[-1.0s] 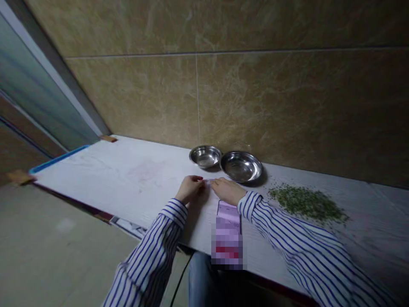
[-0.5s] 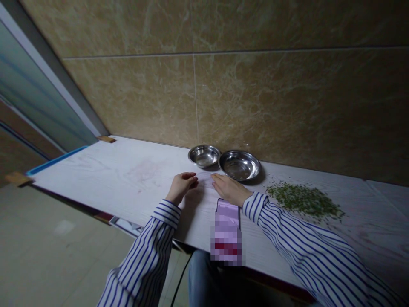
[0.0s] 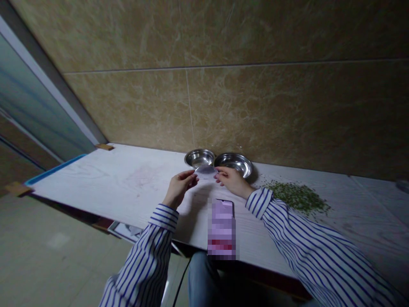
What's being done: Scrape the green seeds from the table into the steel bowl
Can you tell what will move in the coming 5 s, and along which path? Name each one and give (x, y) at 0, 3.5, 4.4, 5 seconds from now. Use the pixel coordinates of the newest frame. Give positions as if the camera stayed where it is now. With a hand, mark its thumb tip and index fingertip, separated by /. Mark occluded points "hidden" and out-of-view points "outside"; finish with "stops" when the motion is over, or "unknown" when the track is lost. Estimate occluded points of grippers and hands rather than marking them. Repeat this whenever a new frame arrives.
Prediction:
large steel bowl: (234, 165) hidden (264, 172) (279, 191)
clear plastic scraper: (206, 172) (258, 156) (310, 177) (341, 202)
right hand: (215, 176)/(211, 169) (261, 155)/(264, 156) (309, 173)/(317, 177) (344, 202)/(351, 208)

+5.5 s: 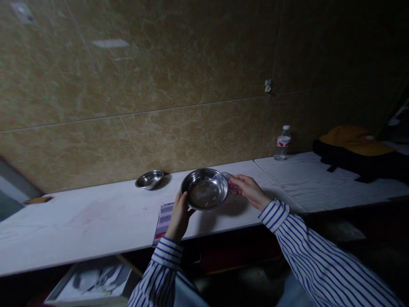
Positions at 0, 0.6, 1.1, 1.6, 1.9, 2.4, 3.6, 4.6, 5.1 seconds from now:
large steel bowl: (204, 188) (210, 190) (219, 216) (240, 261) (245, 276) hidden (233, 255) stops
clear plastic scraper: (228, 180) (231, 172) (241, 180) (249, 183) (252, 185) (251, 182) (255, 179) (237, 174) (234, 176)
left hand: (188, 191)/(187, 184) (194, 190)/(193, 186) (198, 217)/(198, 209) (211, 243)/(211, 235) (214, 252)/(216, 242) unknown
right hand: (228, 178)/(230, 181) (235, 172)/(233, 176) (249, 181)/(247, 184) (257, 184)/(254, 186) (260, 187)/(258, 188) (259, 183)/(258, 184) (257, 178)/(260, 179) (240, 175)/(240, 174) (239, 177)/(239, 177)

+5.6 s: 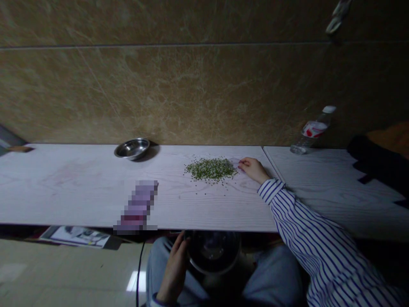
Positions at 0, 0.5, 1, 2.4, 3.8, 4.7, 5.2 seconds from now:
clear plastic scraper: (233, 163) (230, 166) (228, 167) (225, 177) (201, 165) (189, 159) (188, 168)
pile of green seeds: (212, 169) (211, 170) (210, 170) (211, 171) (211, 175) stops
right hand: (238, 165)/(238, 165) (235, 169)/(235, 169) (235, 170)/(235, 169) (231, 178)/(229, 178) (209, 164)/(204, 165) (195, 155)/(191, 156) (194, 162)/(190, 165)

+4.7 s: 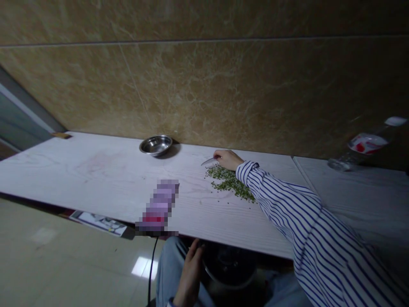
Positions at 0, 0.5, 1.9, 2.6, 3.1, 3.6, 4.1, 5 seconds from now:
clear plastic scraper: (210, 162) (208, 171) (216, 160) (213, 167) (207, 178) (215, 191) (224, 184) (241, 185)
right hand: (217, 158)/(212, 159) (215, 166)/(210, 168) (224, 157)/(218, 158) (223, 165)/(217, 166) (214, 174)/(208, 175) (222, 185)/(218, 189) (229, 183)/(223, 185) (249, 189)/(241, 186)

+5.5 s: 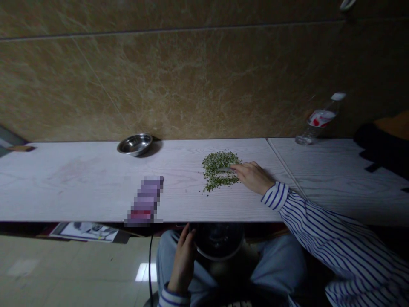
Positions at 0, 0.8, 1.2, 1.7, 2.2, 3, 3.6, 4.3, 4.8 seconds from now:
large steel bowl: (219, 239) (219, 240) (219, 240) (221, 239) (223, 239) (222, 242) (225, 243) (228, 243) (228, 243)
clear plastic scraper: (225, 170) (223, 167) (226, 154) (228, 170) (227, 179) (259, 165) (246, 182) (249, 188) (251, 191)
left hand: (193, 231)/(192, 222) (194, 230)/(193, 222) (194, 232)/(193, 224) (196, 230)/(194, 223) (199, 232)/(200, 222) (201, 241)/(197, 225) (197, 234)/(194, 225) stops
right hand: (235, 170)/(229, 168) (234, 165)/(227, 165) (235, 153)/(230, 152) (238, 171)/(231, 170) (238, 183)/(230, 180) (266, 167)/(261, 162) (255, 186)/(248, 180) (259, 192)/(251, 186) (262, 198)/(253, 190)

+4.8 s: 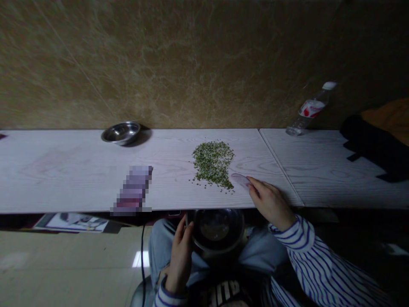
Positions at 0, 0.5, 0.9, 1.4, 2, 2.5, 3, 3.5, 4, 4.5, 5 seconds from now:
clear plastic scraper: (240, 180) (243, 187) (242, 195) (241, 195) (239, 193) (234, 188) (230, 188) (227, 188) (225, 191) (221, 198) (224, 184)
right hand: (250, 186)/(243, 179) (254, 193)/(246, 185) (255, 202)/(246, 193) (253, 202)/(246, 193) (250, 197)/(242, 190) (245, 193)/(237, 186) (241, 191)/(232, 185) (239, 191)/(230, 185) (238, 196)/(229, 188) (233, 206)/(225, 196) (234, 189)/(228, 182)

